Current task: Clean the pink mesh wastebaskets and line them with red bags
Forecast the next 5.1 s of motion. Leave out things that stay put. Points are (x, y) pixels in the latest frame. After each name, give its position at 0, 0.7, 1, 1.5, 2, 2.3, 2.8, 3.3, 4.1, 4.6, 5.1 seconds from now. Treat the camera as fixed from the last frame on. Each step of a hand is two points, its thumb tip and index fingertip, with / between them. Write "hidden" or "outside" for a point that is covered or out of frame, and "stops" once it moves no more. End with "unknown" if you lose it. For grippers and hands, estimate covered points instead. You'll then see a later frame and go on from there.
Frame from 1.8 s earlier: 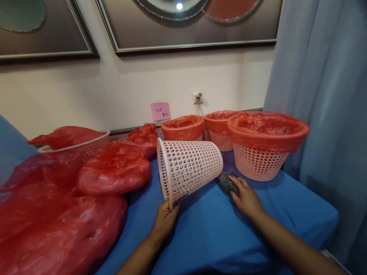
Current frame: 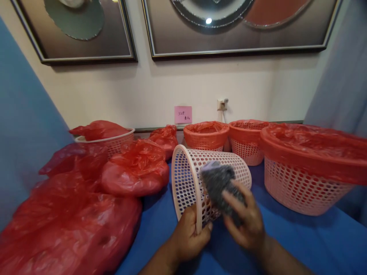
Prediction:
unlined pink mesh wastebasket: (209, 180) (207, 179) (208, 178) (209, 175) (216, 174) (210, 180) (211, 178) (210, 174) (215, 174) (211, 176) (213, 170)
dark gray cleaning cloth: (221, 189) (215, 197) (249, 167) (248, 165) (217, 194) (248, 166) (255, 165) (253, 166) (227, 184) (257, 166) (221, 183)
left hand: (216, 226)/(224, 204) (215, 225)/(224, 205) (211, 217)/(219, 198) (210, 215)/(220, 196) (209, 219)/(209, 198) (217, 226)/(215, 198) (219, 233)/(223, 200) (216, 225)/(225, 203) (218, 223)/(226, 208) (218, 223)/(227, 207) (214, 209)/(216, 197)
right hand: (230, 212)/(226, 195) (226, 217)/(219, 202) (246, 177)/(248, 165) (245, 178)/(246, 165) (231, 214)/(222, 197) (246, 184)/(246, 167) (253, 175)/(254, 163) (252, 175)/(252, 163) (230, 214)/(225, 194) (253, 175)/(254, 163) (234, 205)/(226, 190)

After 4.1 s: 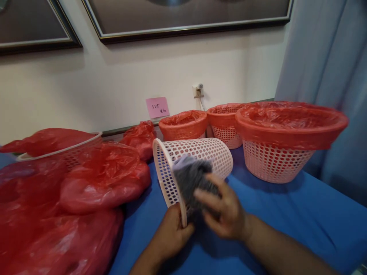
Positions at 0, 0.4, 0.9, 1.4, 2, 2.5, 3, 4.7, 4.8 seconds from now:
dark gray cleaning cloth: (194, 183) (232, 153) (191, 182) (189, 192) (196, 182) (232, 152) (208, 164) (207, 166) (191, 190)
left hand: (198, 220)/(205, 202) (199, 219)/(207, 200) (191, 208)/(194, 194) unknown
right hand: (207, 209)/(197, 193) (230, 163)/(230, 150) (212, 198)/(201, 186) (206, 213)/(194, 200) (210, 200)/(202, 184) (229, 162)/(232, 150) (216, 182)/(211, 168) (216, 186)/(212, 168) (207, 218)/(194, 204)

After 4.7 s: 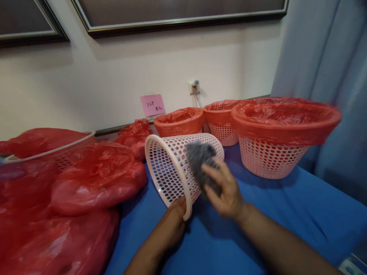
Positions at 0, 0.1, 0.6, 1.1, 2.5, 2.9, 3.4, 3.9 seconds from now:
dark gray cleaning cloth: (202, 164) (185, 189) (227, 153) (211, 157) (221, 152) (189, 180) (226, 155) (213, 157)
left hand: (196, 211)/(207, 196) (197, 216)/(205, 201) (187, 207)/(190, 193) unknown
right hand: (212, 184)/(207, 166) (201, 216)/(187, 203) (224, 158)/(227, 147) (215, 174)/(212, 160) (221, 166)/(220, 153) (206, 200)/(193, 185) (225, 159)/(226, 148) (216, 174)/(213, 158)

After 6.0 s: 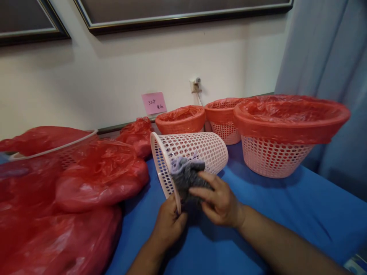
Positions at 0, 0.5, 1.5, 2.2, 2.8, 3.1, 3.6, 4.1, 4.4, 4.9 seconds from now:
unlined pink mesh wastebasket: hidden (188, 160) (186, 163) (186, 167) (184, 169) (183, 171) (183, 166) (178, 172) stops
dark gray cleaning cloth: (189, 179) (193, 180) (212, 157) (211, 159) (196, 172) (227, 153) (191, 185) (196, 179) (220, 153) (191, 196)
right hand: (207, 198)/(194, 186) (206, 202)/(193, 186) (217, 173)/(213, 158) (220, 175)/(214, 160) (214, 191)/(203, 175) (226, 160)/(225, 147) (215, 196)/(199, 185) (214, 200)/(199, 182) (223, 166)/(220, 151) (210, 225)/(190, 215)

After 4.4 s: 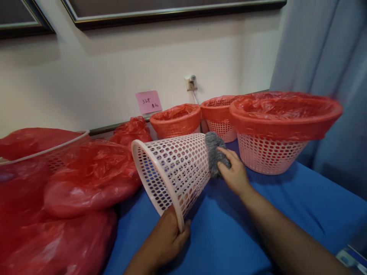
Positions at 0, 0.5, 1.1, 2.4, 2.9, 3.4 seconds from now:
dark gray cleaning cloth: (216, 153) (186, 198) (199, 163) (223, 151) (194, 169) (192, 189)
right hand: (219, 165)/(216, 150) (206, 227)/(184, 218) (211, 186)/(201, 169) (224, 158)/(224, 145) (212, 186)/(202, 162) (210, 212)/(192, 189)

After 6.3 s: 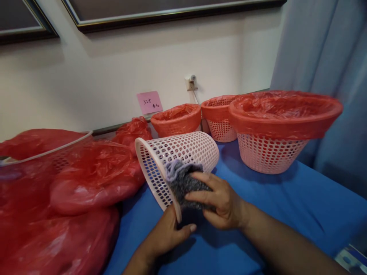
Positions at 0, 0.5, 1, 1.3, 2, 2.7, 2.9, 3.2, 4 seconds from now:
unlined pink mesh wastebasket: (177, 164) (178, 169) (179, 167) (178, 170) (177, 169) (177, 169) (175, 167) (175, 170) (175, 175)
dark gray cleaning cloth: (187, 183) (224, 150) (185, 190) (223, 149) (213, 152) (221, 149) (185, 180) (217, 149) (221, 151)
left hand: (196, 227)/(194, 190) (194, 217)/(196, 193) (183, 211)/(187, 192) (190, 220)/(195, 193) (185, 211)/(187, 189) (191, 216)/(195, 198) (192, 215)/(200, 200) (190, 215)/(201, 203) (195, 221)/(195, 195)
right hand: (206, 208)/(186, 199) (223, 160)/(223, 143) (210, 203)/(189, 191) (224, 160)/(223, 143) (221, 166)/(214, 149) (221, 162)/(219, 145) (202, 207)/(184, 193) (221, 164)/(215, 150) (222, 166)/(217, 153)

